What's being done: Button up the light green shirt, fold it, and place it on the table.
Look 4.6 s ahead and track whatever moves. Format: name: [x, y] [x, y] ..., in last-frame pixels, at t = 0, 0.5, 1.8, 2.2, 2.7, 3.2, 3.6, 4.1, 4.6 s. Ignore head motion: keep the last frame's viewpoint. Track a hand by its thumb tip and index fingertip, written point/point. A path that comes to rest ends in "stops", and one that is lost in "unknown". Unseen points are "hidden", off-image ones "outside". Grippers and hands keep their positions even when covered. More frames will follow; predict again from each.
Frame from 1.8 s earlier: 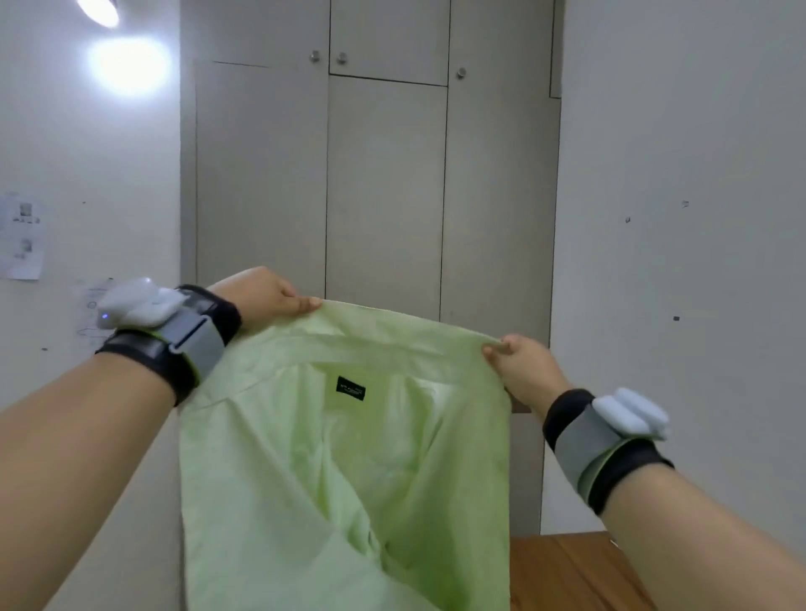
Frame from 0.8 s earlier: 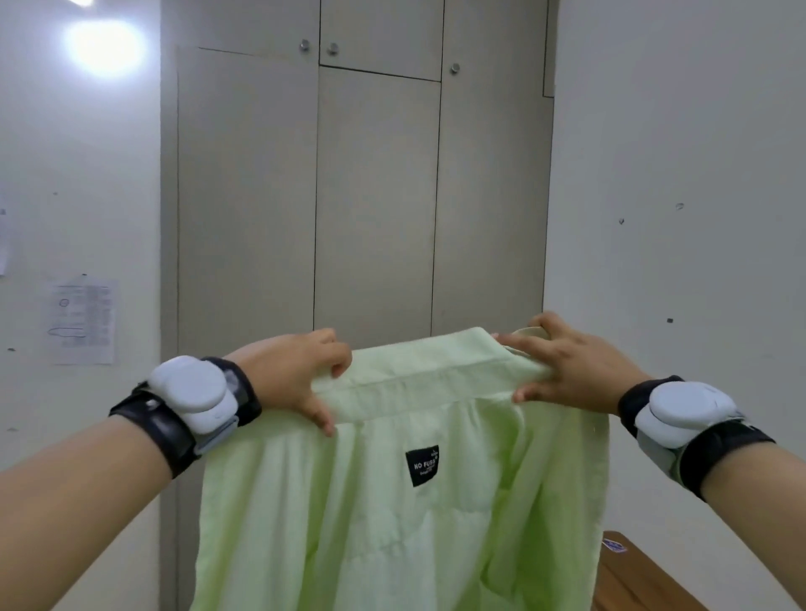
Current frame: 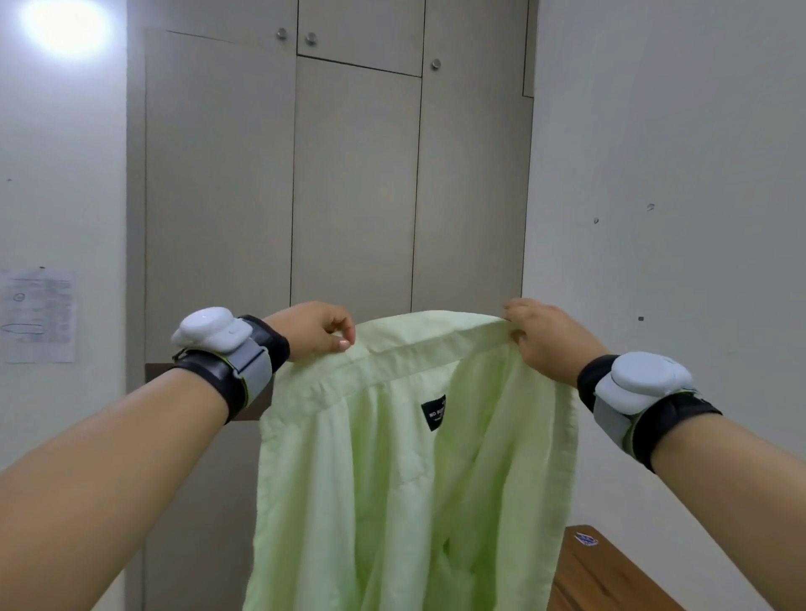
light green shirt: [413, 472] [414, 491] [408, 502] [389, 490] [445, 527] outside outside outside outside
left hand: [350, 341]/[353, 339] [379, 393]/[364, 352] [353, 316]/[357, 307] [340, 270]/[362, 256] [526, 315]/[413, 204] [524, 301]/[456, 207] [661, 391]/[605, 272] [711, 452]/[612, 349] [585, 423]/[532, 353]
right hand: [519, 329]/[504, 325] [471, 349]/[483, 341] [503, 341]/[488, 335] [495, 296]/[483, 283] [531, 262]/[538, 266] [606, 347]/[640, 279] [641, 505]/[629, 468] [629, 544]/[653, 571] [644, 580]/[620, 534]

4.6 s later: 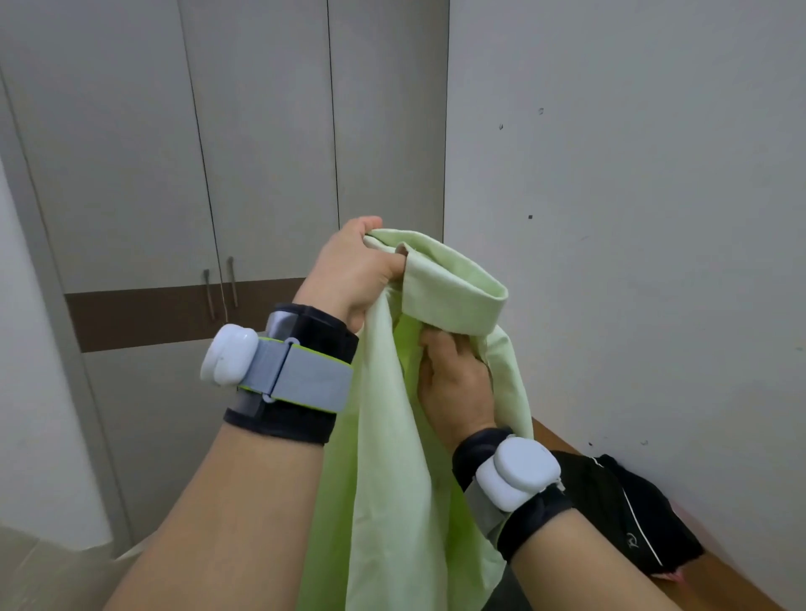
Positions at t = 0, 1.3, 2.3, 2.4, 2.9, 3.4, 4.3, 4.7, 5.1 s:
light green shirt: [397, 447] [398, 441] [398, 458] [397, 459] [396, 470] [403, 492] [403, 509] [401, 506] [386, 502]
left hand: [406, 263]/[382, 223] [407, 314]/[397, 331] [396, 341]/[397, 340] [397, 342]/[397, 342] [392, 344]/[400, 340] [390, 344]/[394, 346] [380, 342]/[387, 350] [388, 348]/[393, 365] [378, 340]/[386, 353]
right hand: [431, 347]/[419, 324] [389, 331]/[393, 335] [404, 345]/[415, 325] [406, 341]/[421, 325] [397, 345]/[413, 327] [407, 339]/[416, 329] [401, 358]/[421, 352] [399, 359]/[406, 355] [371, 414]/[385, 418]

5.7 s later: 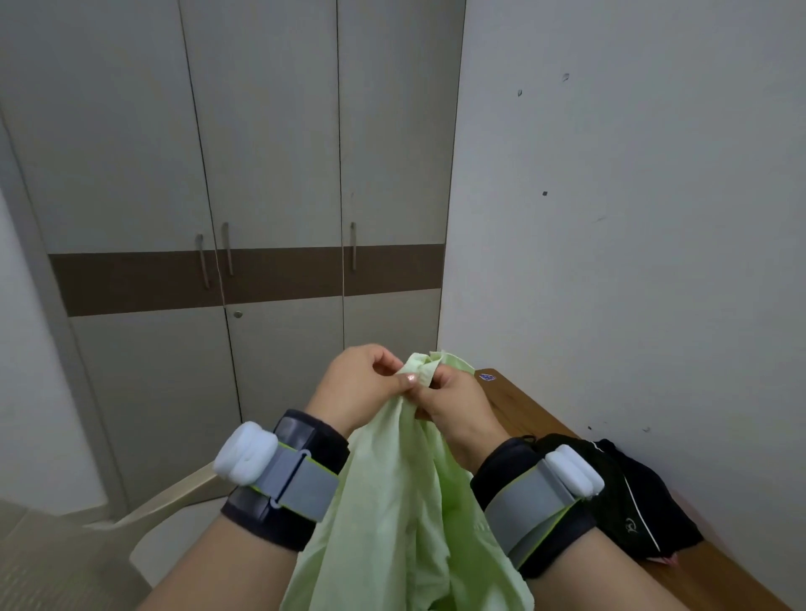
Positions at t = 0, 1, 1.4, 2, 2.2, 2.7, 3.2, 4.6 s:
light green shirt: [403, 504] [398, 504] [398, 507] [404, 509] [405, 511] [407, 510] [398, 516] [355, 495]
left hand: [413, 371]/[403, 372] [395, 356]/[398, 365] [397, 359]/[403, 372] [403, 358]/[408, 370] [405, 360]/[409, 372] [405, 348]/[401, 358] [403, 356]/[401, 373] [338, 302]/[347, 309]
right hand: [401, 380]/[393, 384] [402, 376]/[403, 380] [403, 372]/[403, 379] [410, 372]/[403, 373] [410, 372]/[408, 376] [415, 370]/[418, 376] [404, 365]/[404, 370] [383, 408]/[389, 424]

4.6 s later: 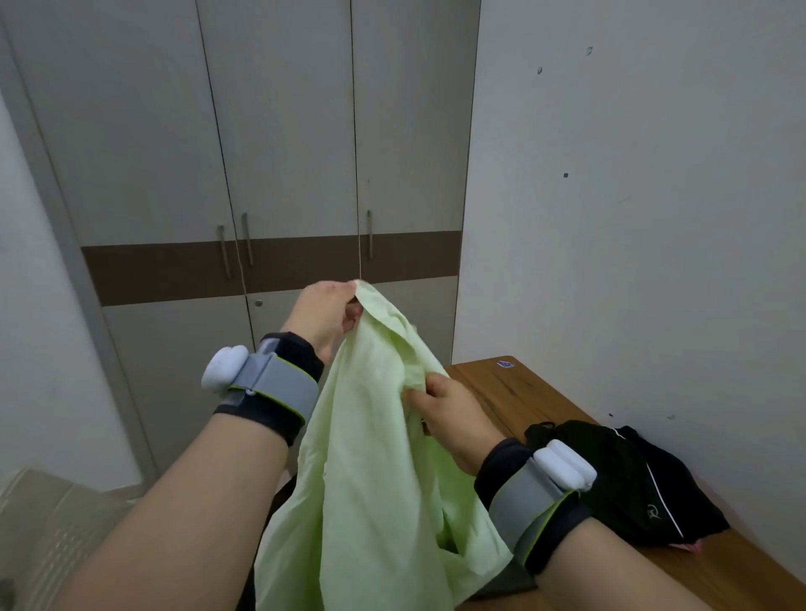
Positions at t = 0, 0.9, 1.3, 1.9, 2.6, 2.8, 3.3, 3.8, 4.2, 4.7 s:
light green shirt: [375, 472] [403, 529] [393, 513] [371, 473] [376, 473] [376, 471] [407, 505] [399, 511] [399, 513] [395, 520]
left hand: [356, 286]/[365, 293] [367, 412]/[364, 424] [369, 358]/[368, 370] [370, 291]/[376, 299] [394, 280]/[396, 284] [377, 277]/[382, 282] [435, 391]/[416, 387] [397, 374]/[406, 380] [391, 379]/[392, 384] [389, 378]/[389, 382]
right hand: [401, 389]/[407, 405] [453, 384]/[448, 404] [473, 390]/[459, 369] [421, 410]/[398, 401] [379, 394]/[405, 410] [382, 417]/[428, 417] [424, 356]/[413, 370] [411, 365]/[406, 388] [404, 380]/[409, 389] [403, 395]/[405, 374]

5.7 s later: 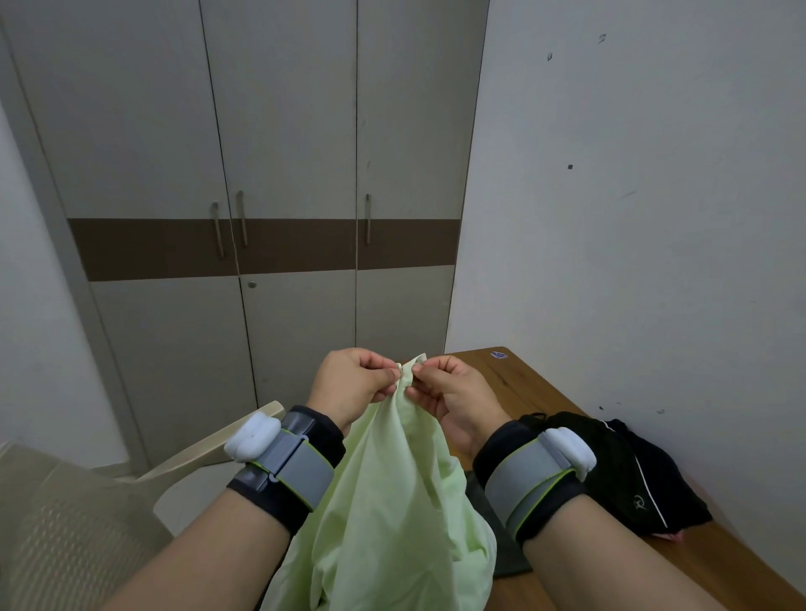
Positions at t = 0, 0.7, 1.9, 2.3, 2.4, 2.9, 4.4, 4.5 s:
light green shirt: [390, 510] [391, 512] [391, 522] [390, 504] [388, 503] [387, 499] [375, 516] [375, 515]
left hand: [395, 374]/[397, 371] [401, 372]/[403, 380] [394, 366]/[399, 379] [403, 331]/[407, 344] [415, 333]/[406, 349] [396, 368]/[396, 381] [383, 396]/[383, 380] [381, 395]/[384, 380]
right hand: [412, 369]/[424, 367] [398, 378]/[405, 375] [405, 373]/[407, 377] [395, 390]/[407, 397] [403, 375]/[410, 387] [389, 373]/[395, 393] [384, 389]/[396, 375] [383, 388]/[395, 376]

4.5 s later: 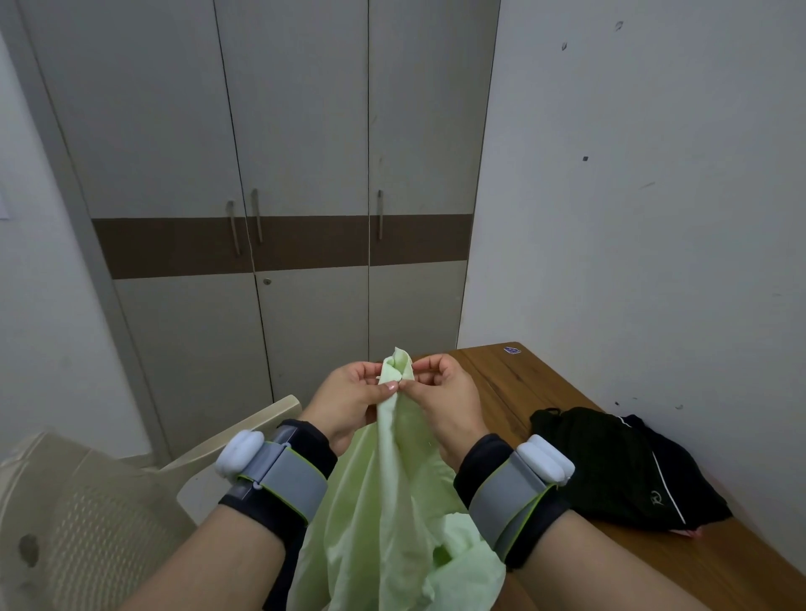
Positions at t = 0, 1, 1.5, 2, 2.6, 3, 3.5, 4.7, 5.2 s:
left hand: [395, 387]/[398, 373] [395, 378]/[379, 360] [393, 372]/[389, 390] [381, 366]/[381, 381] [402, 377]/[384, 400] [364, 377]/[363, 391] [357, 372]/[370, 387] [385, 408]/[373, 391] [392, 405]/[374, 387]
right hand: [397, 381]/[409, 369] [397, 388]/[411, 378] [399, 389]/[422, 382] [398, 380]/[416, 372] [389, 393]/[404, 407] [397, 392]/[398, 401] [395, 411]/[401, 385] [387, 402]/[394, 389] [393, 393]/[397, 390]

